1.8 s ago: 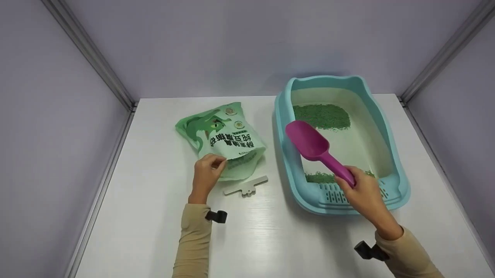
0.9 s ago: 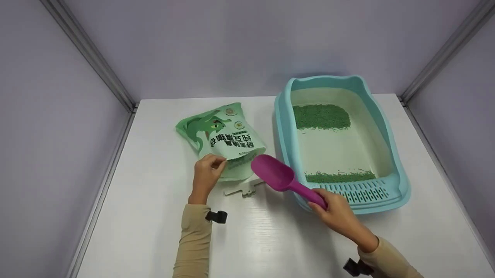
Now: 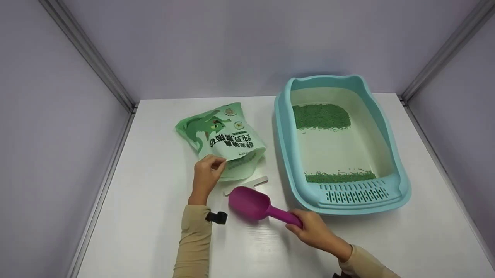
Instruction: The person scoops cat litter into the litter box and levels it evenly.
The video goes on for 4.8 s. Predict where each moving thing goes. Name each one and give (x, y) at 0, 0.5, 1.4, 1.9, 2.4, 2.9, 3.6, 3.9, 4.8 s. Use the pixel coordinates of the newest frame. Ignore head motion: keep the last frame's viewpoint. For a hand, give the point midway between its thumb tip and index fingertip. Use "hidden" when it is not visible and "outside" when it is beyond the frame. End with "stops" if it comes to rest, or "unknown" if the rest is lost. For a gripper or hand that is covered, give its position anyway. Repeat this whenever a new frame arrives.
magenta plastic scoop: (258, 206) (248, 212) (241, 215) stops
left hand: (227, 160) (227, 160) (227, 161) (220, 169) (207, 173) (207, 176) (204, 177) (200, 178) (189, 177)
right hand: (286, 219) (276, 222) (274, 223) (270, 221) (260, 200) (260, 173) (265, 151) stops

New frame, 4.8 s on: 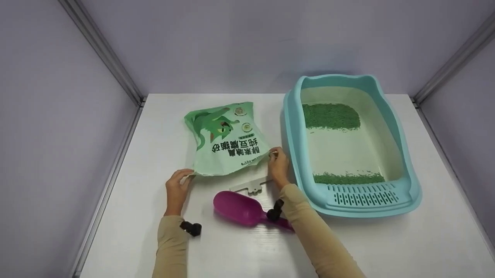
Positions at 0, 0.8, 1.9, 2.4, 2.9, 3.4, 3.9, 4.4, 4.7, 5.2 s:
white bag clip: (253, 185) (253, 185) (253, 185) (253, 185) (253, 185) (251, 184) (250, 178) (248, 175) (242, 169) (240, 164)
right hand: (271, 152) (272, 149) (271, 149) (264, 163) (260, 178) (257, 186) (254, 178) (250, 174) (247, 172) (243, 168)

